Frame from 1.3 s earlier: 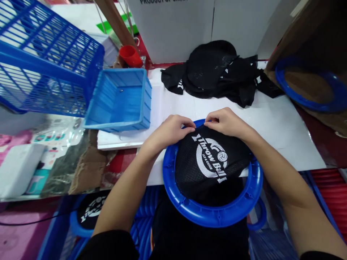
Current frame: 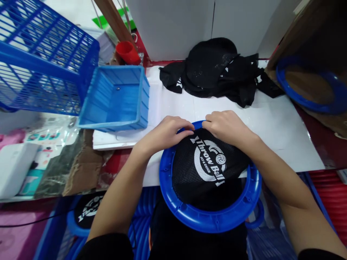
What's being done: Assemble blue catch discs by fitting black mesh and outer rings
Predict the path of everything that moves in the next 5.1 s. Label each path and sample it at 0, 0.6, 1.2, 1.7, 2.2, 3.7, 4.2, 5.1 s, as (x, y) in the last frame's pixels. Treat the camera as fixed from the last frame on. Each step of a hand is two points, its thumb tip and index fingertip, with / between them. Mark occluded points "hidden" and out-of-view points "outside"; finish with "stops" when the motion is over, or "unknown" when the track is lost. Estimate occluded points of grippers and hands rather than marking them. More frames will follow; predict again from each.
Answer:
blue ring disc with black Throw Ball mesh: (210, 174) (210, 175) (213, 144) (218, 152) (207, 157) (212, 173) stops
left hand: (192, 131)/(194, 133) (197, 133)/(201, 130) (184, 122)/(187, 119) (193, 128)/(187, 131) (184, 125)/(193, 117) (201, 123)/(204, 128) (200, 123)/(202, 127) (200, 122)/(201, 125)
right hand: (209, 124)/(208, 129) (214, 121)/(211, 121) (240, 108)/(240, 110) (227, 136)/(222, 126) (226, 144)/(229, 140) (215, 124)/(213, 124) (212, 122)/(212, 122) (203, 123)/(204, 128)

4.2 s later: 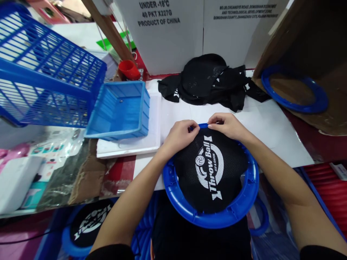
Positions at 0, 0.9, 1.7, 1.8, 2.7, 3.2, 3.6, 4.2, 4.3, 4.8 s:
blue ring disc with black Throw Ball mesh: (210, 174) (209, 173) (213, 170) (214, 170) (216, 179) (203, 181) stops
left hand: (197, 128)/(199, 132) (197, 127)/(198, 130) (198, 135)/(197, 135) (200, 141)/(197, 137) (193, 139)/(194, 141) (191, 134)/(193, 137) (193, 131)/(194, 133) (194, 132)/(195, 134) (194, 132)/(195, 134) (203, 133)/(203, 135)
right hand: (208, 126)/(208, 126) (200, 128)/(200, 132) (211, 125)/(214, 130) (215, 125)/(219, 129) (209, 137)/(213, 136) (209, 134)/(213, 135) (209, 132)/(212, 134) (208, 132)/(212, 134) (208, 132)/(212, 134) (207, 132)/(208, 133)

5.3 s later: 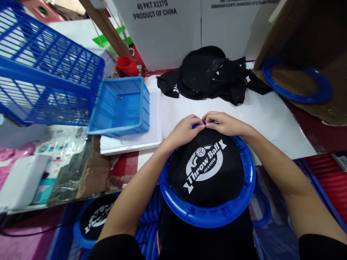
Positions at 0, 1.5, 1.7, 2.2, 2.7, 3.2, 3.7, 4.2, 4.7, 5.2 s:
blue ring disc with black Throw Ball mesh: (207, 174) (211, 173) (211, 178) (214, 181) (211, 172) stops
left hand: (204, 125)/(204, 129) (204, 142)/(199, 137) (208, 147)/(200, 145) (193, 162)/(191, 153) (193, 139)/(188, 139) (189, 132)/(188, 134) (188, 134)/(188, 136) (189, 134)/(188, 136) (198, 132)/(197, 131) (198, 129)/(198, 130)
right hand: (205, 125)/(208, 128) (227, 132)/(231, 133) (216, 146)/(211, 140) (218, 152)/(213, 148) (217, 137)/(222, 134) (218, 131)/(224, 128) (218, 129)/(222, 128) (217, 129)/(221, 128) (217, 128)/(215, 129) (211, 126)/(213, 128)

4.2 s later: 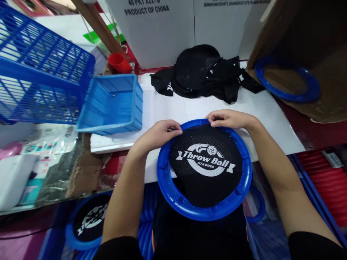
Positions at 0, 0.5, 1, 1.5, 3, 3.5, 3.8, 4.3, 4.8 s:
blue ring disc with black Throw Ball mesh: (204, 169) (205, 169) (205, 168) (206, 168) (204, 168) (207, 161) (211, 150) (222, 158) (215, 170)
left hand: (182, 131)/(181, 134) (191, 130)/(190, 129) (191, 127)/(191, 128) (189, 127)/(190, 126) (192, 125)/(194, 126) (186, 120)/(188, 121) (186, 121)/(187, 121) (202, 148)/(199, 134) (191, 143)/(191, 145)
right hand: (209, 126)/(214, 126) (209, 126)/(208, 127) (204, 124)/(206, 126) (202, 123)/(203, 125) (197, 124)/(196, 126) (211, 116)/(213, 118) (222, 113)/(229, 115) (234, 118)/(235, 122) (220, 130)/(212, 127)

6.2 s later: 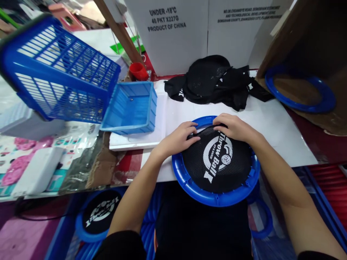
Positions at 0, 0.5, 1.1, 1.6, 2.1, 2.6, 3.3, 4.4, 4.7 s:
blue ring disc with black Throw Ball mesh: (216, 160) (215, 160) (212, 164) stops
left hand: (199, 138)/(196, 138) (194, 130)/(193, 131) (191, 129)/(192, 131) (190, 129)/(192, 131) (189, 129)/(193, 126) (190, 129)/(194, 127) (200, 141)/(199, 136) (193, 125)/(195, 128) (194, 126)/(195, 128)
right hand: (214, 128)/(213, 128) (215, 122)/(212, 121) (213, 123)/(212, 123) (214, 123)/(212, 122) (214, 124)/(210, 124) (213, 124)/(212, 122) (210, 135)/(203, 133) (206, 122)/(206, 124) (206, 123)/(208, 125)

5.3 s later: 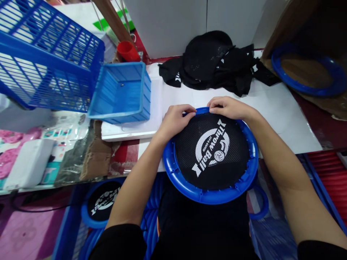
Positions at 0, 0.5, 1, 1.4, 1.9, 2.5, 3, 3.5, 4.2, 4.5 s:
blue ring disc with black Throw Ball mesh: (210, 155) (210, 156) (210, 158) (211, 155) (216, 156) (221, 159) (218, 168) (218, 159) stops
left hand: (194, 113)/(198, 113) (202, 116)/(203, 118) (199, 115)/(199, 118) (201, 114)/(200, 114) (197, 119)/(191, 122) (206, 134)/(198, 131) (201, 145)/(195, 140) (198, 130)/(196, 129) (198, 117)/(198, 120) (199, 115)/(199, 117)
right hand: (207, 112)/(211, 114) (205, 115)/(205, 117) (202, 112)/(204, 115) (208, 109)/(210, 113) (232, 117)/(235, 119) (216, 132)/(203, 123) (210, 134)/(206, 132) (214, 122)/(212, 124) (212, 113)/(210, 115) (209, 124)/(208, 124)

